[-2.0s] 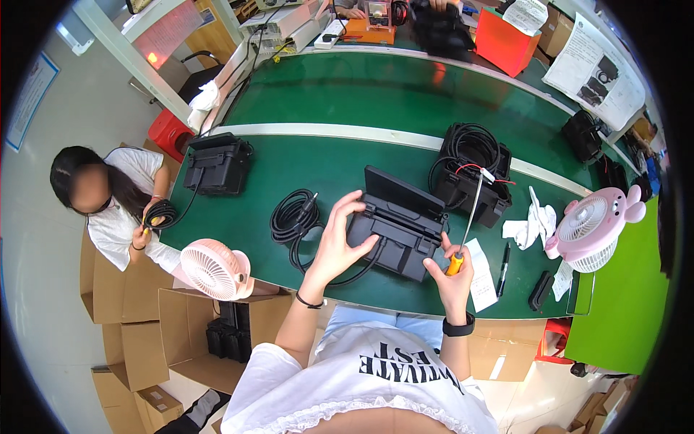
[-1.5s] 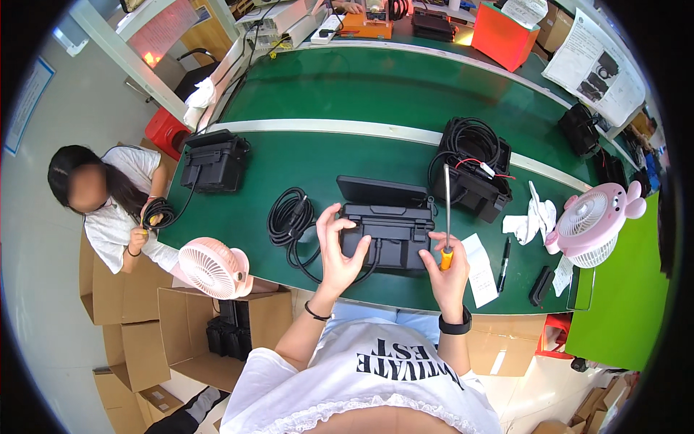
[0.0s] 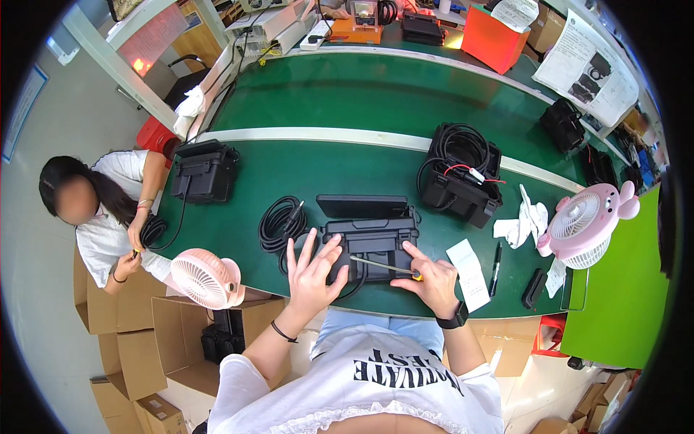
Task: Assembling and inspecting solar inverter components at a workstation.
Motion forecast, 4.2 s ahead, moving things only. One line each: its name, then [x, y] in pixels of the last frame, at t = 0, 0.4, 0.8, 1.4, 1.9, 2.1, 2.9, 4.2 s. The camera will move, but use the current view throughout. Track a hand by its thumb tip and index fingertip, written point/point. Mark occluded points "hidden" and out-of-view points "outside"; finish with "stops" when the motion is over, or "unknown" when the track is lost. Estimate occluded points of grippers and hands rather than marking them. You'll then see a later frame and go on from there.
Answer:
yellow-handled screwdriver: [406, 272] [410, 262] [442, 271] [406, 274] [402, 274] [401, 276] [386, 277] [443, 241]
black solar panel case: [369, 241] [367, 243] [371, 243] [351, 210] [351, 209] [350, 209] [349, 208] [333, 225]
left hand: [342, 266]/[337, 252] [343, 273]/[337, 255] [376, 255]/[377, 222] [341, 199]/[339, 184] [338, 201]/[338, 185] [338, 199]/[338, 185] [338, 200]/[337, 183] [339, 258]/[334, 250]
right hand: [394, 281]/[420, 269] [398, 279]/[422, 263] [444, 284]/[447, 271] [415, 292]/[414, 279] [409, 287]/[408, 274] [409, 287]/[403, 274] [396, 300]/[393, 282] [422, 259]/[424, 251]

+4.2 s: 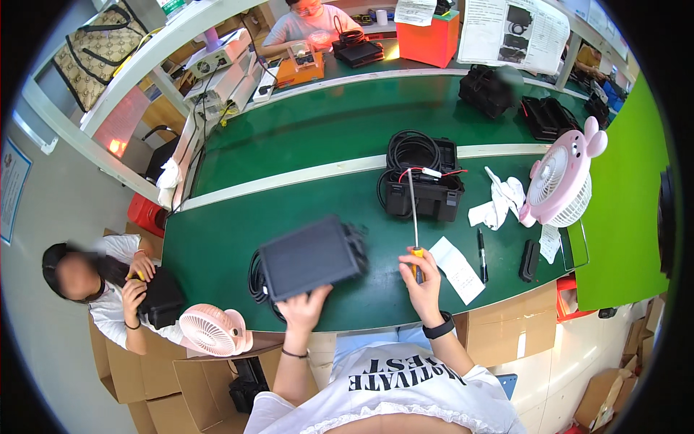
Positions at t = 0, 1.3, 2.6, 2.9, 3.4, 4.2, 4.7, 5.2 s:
yellow-handled screwdriver: [418, 245] [450, 249] [445, 259] stops
black solar panel case: [312, 258] [224, 212] stops
black solar panel case: [423, 180] [382, 237] [383, 250] stops
coiled black cable: [260, 277] [276, 318] stops
left hand: [327, 287]/[320, 280] [376, 282]/[372, 271] [329, 297]/[325, 282] [375, 325]/[387, 317] [367, 314]/[370, 312] [352, 293]/[359, 274] [390, 299]/[373, 283] [392, 286]/[390, 263]
right hand: [401, 268]/[401, 259] [431, 263]/[442, 245] [424, 283]/[432, 273] stops

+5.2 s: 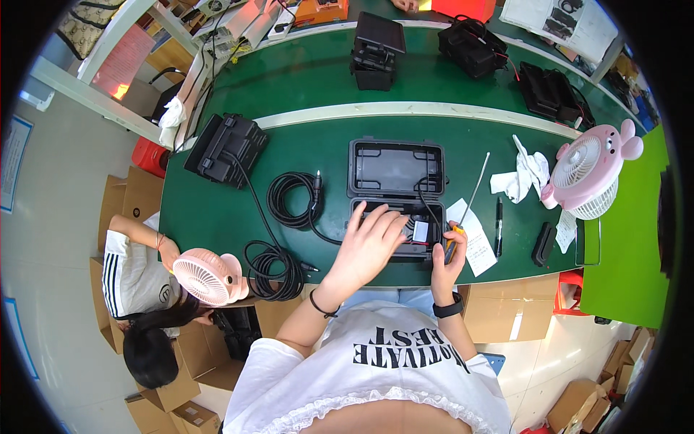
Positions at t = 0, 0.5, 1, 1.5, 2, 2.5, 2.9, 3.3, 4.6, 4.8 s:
black solar panel case: [376, 52] [376, 52] [376, 52] [376, 52] [376, 52] [376, 52] [376, 52] [376, 52] [376, 52] [312, 49]
left hand: [403, 243]/[404, 218] [415, 228]/[417, 221] [412, 230]/[415, 226] [415, 224]/[408, 227] [408, 228]/[416, 224] [414, 233]/[412, 229] [411, 224]/[407, 224] [410, 223]/[408, 223] [379, 156]/[389, 149] [309, 67]/[289, 62]

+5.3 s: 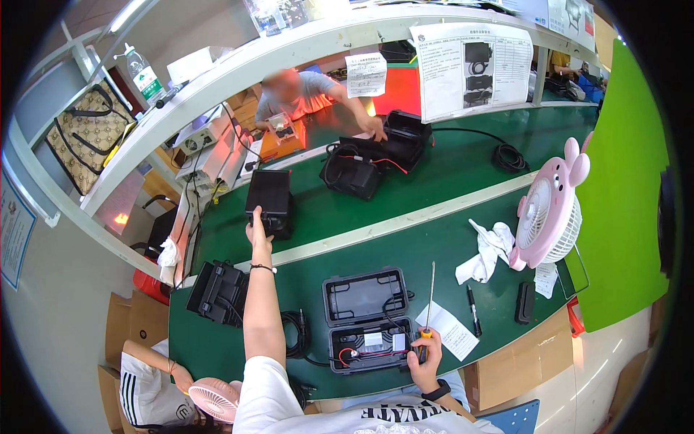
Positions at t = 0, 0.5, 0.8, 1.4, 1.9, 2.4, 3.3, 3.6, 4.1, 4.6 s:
yellow-handled screwdriver: [427, 325] [427, 324] [427, 324] [446, 329] [441, 329] [510, 303] [454, 310] [454, 308] [463, 308] [423, 281]
black solar panel case: [270, 203] [294, 210] [365, 210] [454, 230] [495, 263] stops
black solar panel case: [351, 169] [351, 169] [351, 169] [351, 169] [351, 169] [351, 169] [318, 177] [330, 189] [389, 235] [392, 238]
left hand: [258, 205]/[254, 219] [272, 229]/[276, 231] [335, 226]/[336, 227] [443, 237]/[434, 240] [380, 278]/[374, 260] [374, 283]/[368, 268] [331, 203]/[311, 186] [339, 212]/[324, 196] [373, 266]/[366, 238] [354, 343]/[334, 318]
right hand: [409, 353]/[414, 345] [409, 349]/[415, 342] [408, 349]/[414, 340] [414, 351]/[436, 337] [416, 349]/[438, 333] [494, 312]/[516, 299] [447, 323]/[456, 310] [449, 320]/[456, 307] [453, 318]/[461, 305] [413, 296]/[419, 292]

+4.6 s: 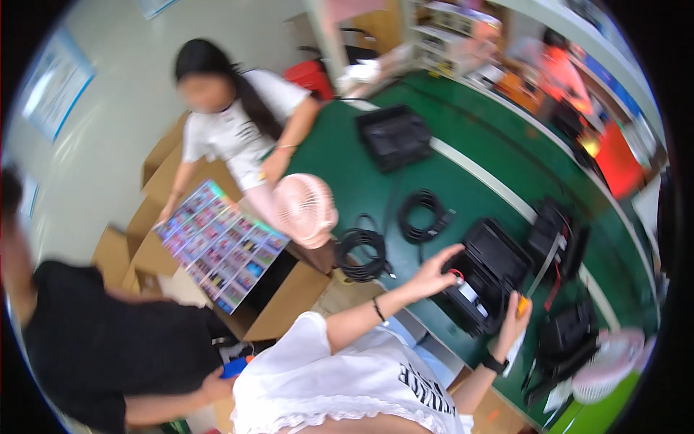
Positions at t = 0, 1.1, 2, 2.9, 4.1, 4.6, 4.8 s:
yellow-handled screwdriver: [529, 293] [493, 290] [506, 295] [514, 300] [517, 302] [525, 313] [520, 321]
black solar panel case: [485, 277] [434, 246] [451, 258] [452, 268] [460, 269] [464, 270] [468, 272]
left hand: [454, 279]/[461, 245] [381, 243]/[395, 212] [403, 251]/[420, 228] [404, 264]/[422, 242] [417, 264]/[431, 245] [429, 274]/[438, 257] [437, 274]/[446, 260]
right hand: [515, 294]/[517, 296] [450, 288]/[461, 295] [465, 292]/[492, 269] [483, 296]/[504, 280] [492, 299]/[497, 302] [507, 306]/[507, 314] [501, 317]/[502, 322]

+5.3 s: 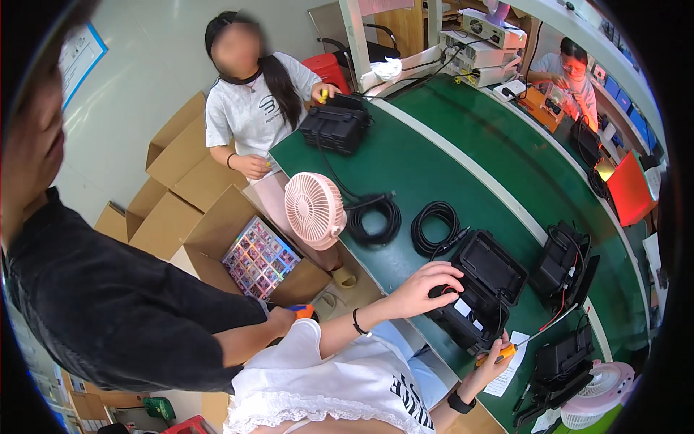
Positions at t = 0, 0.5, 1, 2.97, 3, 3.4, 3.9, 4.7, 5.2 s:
yellow-handled screwdriver: [517, 344] [508, 347] [496, 349] [535, 319] [536, 318] [543, 318] [555, 328] [554, 319] [544, 346]
black solar panel case: [478, 291] [476, 291] [474, 289] [471, 311] [471, 312] [472, 310] [480, 303] [488, 294] [485, 300]
left hand: [453, 296]/[459, 286] [445, 280]/[455, 274] [443, 272]/[450, 268] [427, 336]/[440, 334] [427, 337]/[440, 335] [437, 357]/[462, 358] [452, 357]/[474, 362] [464, 349]/[487, 347] [451, 356]/[468, 356]
right hand: [501, 339]/[502, 340] [492, 345]/[497, 338] [484, 346]/[485, 340] [516, 315]/[519, 318] [517, 314]/[520, 318] [516, 310]/[526, 321] [521, 319]/[536, 330] [529, 316]/[536, 324] [518, 331]/[526, 344]

